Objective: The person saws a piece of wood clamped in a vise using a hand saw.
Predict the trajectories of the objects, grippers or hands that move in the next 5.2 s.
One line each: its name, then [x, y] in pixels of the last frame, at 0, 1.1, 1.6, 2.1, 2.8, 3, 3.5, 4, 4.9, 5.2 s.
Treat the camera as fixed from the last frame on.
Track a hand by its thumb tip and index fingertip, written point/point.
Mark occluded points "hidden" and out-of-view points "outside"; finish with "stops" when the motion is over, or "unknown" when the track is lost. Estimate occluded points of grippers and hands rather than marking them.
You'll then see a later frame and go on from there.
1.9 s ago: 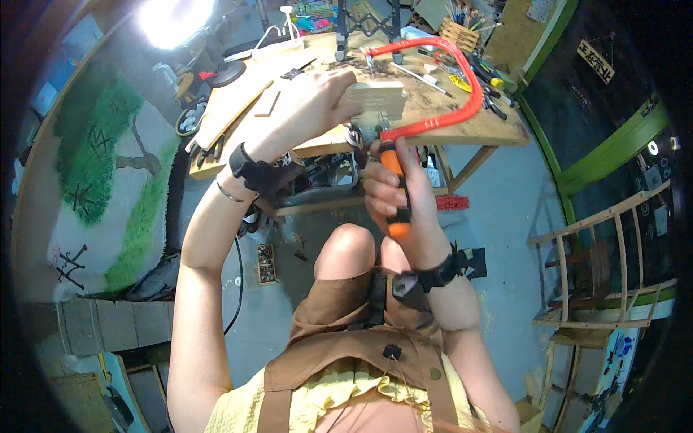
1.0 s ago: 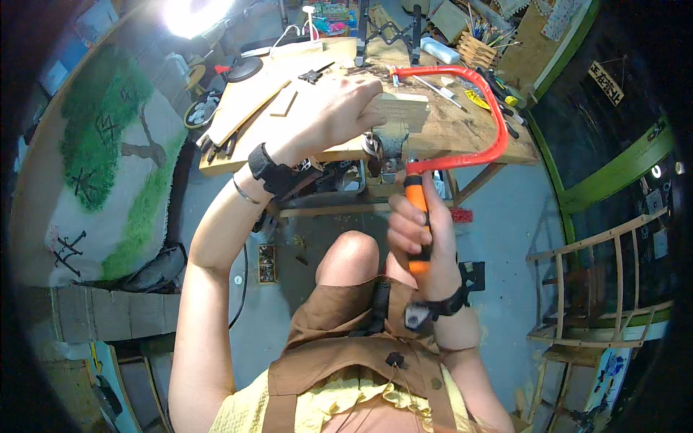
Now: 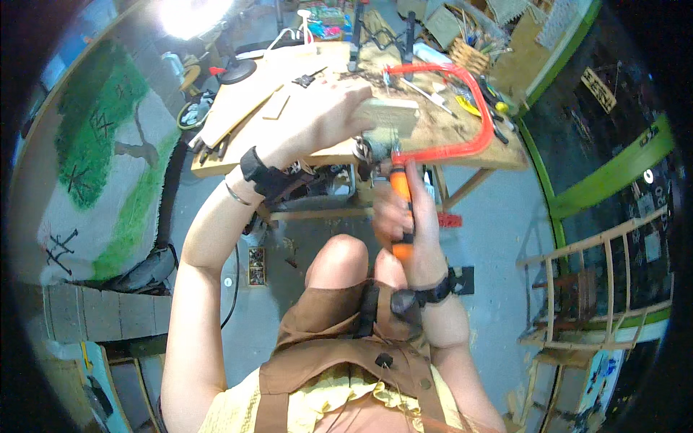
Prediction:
red coping saw with orange handle: [439, 153] [447, 154] [429, 130] [438, 137] [433, 138] [445, 170] [440, 148] [446, 160] [448, 155] [446, 152]
right hand: [414, 162]/[388, 167] [424, 172]/[404, 197] [411, 146]/[385, 166] [416, 159]/[397, 184] [414, 147]/[407, 188] [427, 179]/[418, 215] [423, 160]/[414, 199] [427, 175]/[395, 177] [435, 178]/[400, 171] [436, 174]/[402, 165]

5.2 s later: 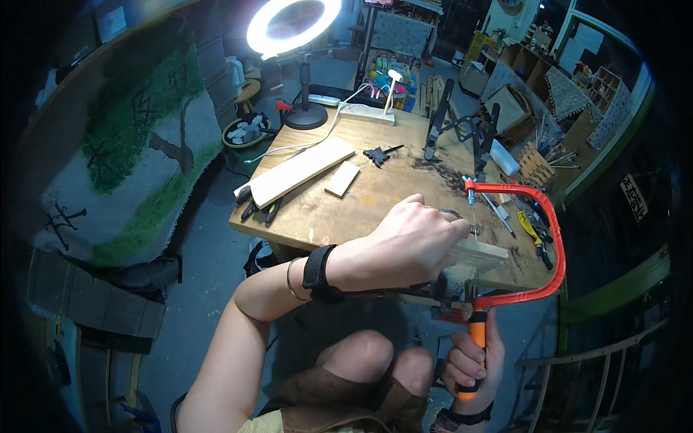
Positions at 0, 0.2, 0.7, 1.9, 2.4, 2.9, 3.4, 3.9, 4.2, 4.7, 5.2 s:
red coping saw with orange handle: [513, 298] [513, 309] [515, 304] [516, 313] [509, 279] [509, 295] [506, 307] [509, 285] [512, 308] [513, 289] [514, 291]
left hand: [447, 258]/[449, 238] [444, 260]/[456, 234] [444, 252]/[457, 228] [456, 249]/[461, 228] [453, 252]/[461, 217] [445, 249]/[449, 221] [448, 253]/[452, 225] [440, 247]/[449, 215] [453, 250]/[460, 222] [452, 250]/[460, 228] [445, 249]/[453, 226]
right hand: [495, 313]/[470, 303] [493, 320]/[472, 319] [493, 314]/[468, 314] [490, 317]/[473, 357] [487, 284]/[462, 305] [488, 304]/[461, 319] [483, 311]/[457, 322] [482, 290]/[474, 328] [491, 310]/[481, 348] [494, 293]/[475, 298] [494, 301]/[479, 324]

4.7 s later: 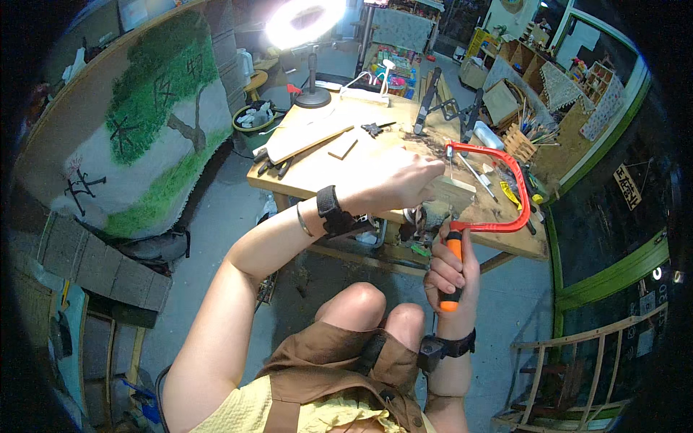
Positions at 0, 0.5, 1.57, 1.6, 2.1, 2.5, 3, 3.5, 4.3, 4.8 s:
right hand: [471, 233]/[452, 232] [472, 241]/[458, 255] [470, 237]/[454, 248] [470, 230]/[455, 246] [474, 241]/[461, 257] [473, 244]/[449, 240] [475, 254]/[452, 249] [473, 249]/[453, 261] [472, 252]/[450, 264] [469, 235]/[448, 247]

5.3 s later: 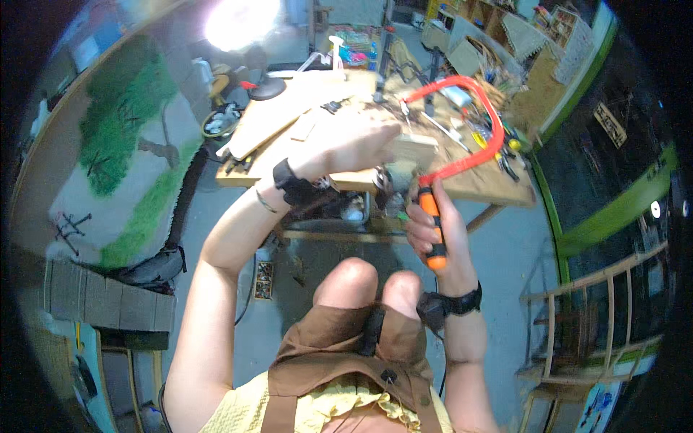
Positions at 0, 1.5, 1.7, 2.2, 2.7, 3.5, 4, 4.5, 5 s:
red coping saw with orange handle: [457, 166] [462, 182] [460, 177] [474, 200] [470, 198] [474, 200] [472, 198] [473, 186] [464, 173]
right hand: [444, 179]/[432, 211] [446, 200]/[427, 223] [447, 191]/[419, 206] [465, 211]/[446, 240] [461, 211]/[447, 248] [465, 216]/[436, 229] [462, 213]/[434, 219] [460, 198]/[448, 232] [452, 180]/[428, 195]

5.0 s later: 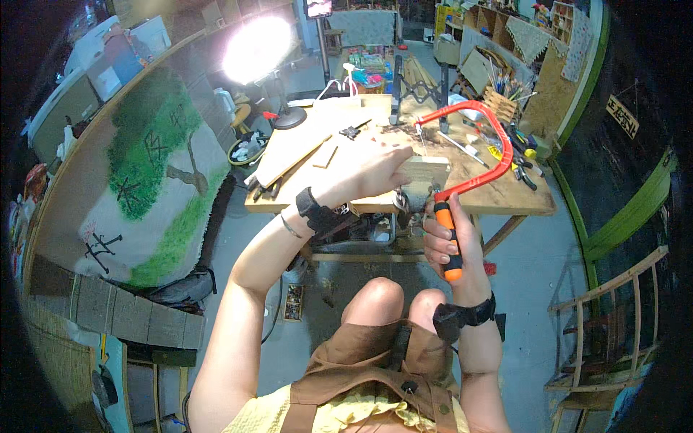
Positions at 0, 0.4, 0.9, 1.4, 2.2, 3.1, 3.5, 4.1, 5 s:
red coping saw with orange handle: [471, 184] [470, 183] [471, 191] [478, 212] [480, 203] [482, 199] [475, 190] [487, 203] [476, 184]
right hand: [460, 192]/[438, 209] [462, 188]/[452, 225] [461, 201]/[450, 241] [471, 219]/[464, 261] [472, 217]/[444, 233] [477, 206]/[467, 246] [472, 201]/[447, 227] [481, 212]/[448, 223] [468, 195]/[458, 238]

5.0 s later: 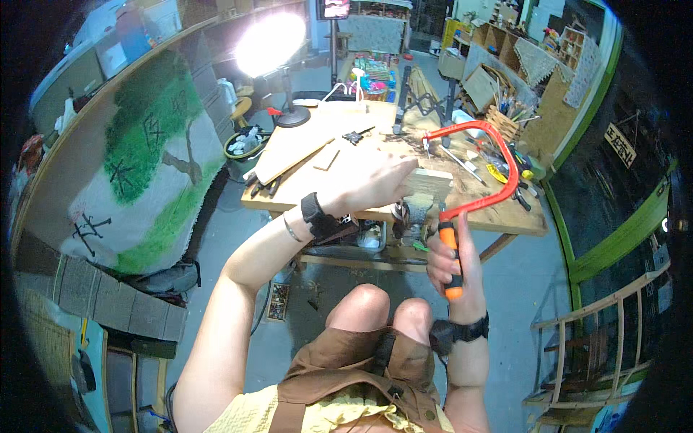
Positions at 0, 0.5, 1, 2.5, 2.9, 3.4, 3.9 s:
red coping saw with orange handle: [478, 204] [478, 218] [480, 216] [477, 211] [472, 200] [478, 221] [478, 209]
right hand: [468, 213]/[455, 254] [471, 229]/[459, 264] [474, 226]/[441, 233] [473, 224]/[441, 228] [467, 208]/[458, 245] [471, 225]/[462, 261] [470, 217]/[462, 253]

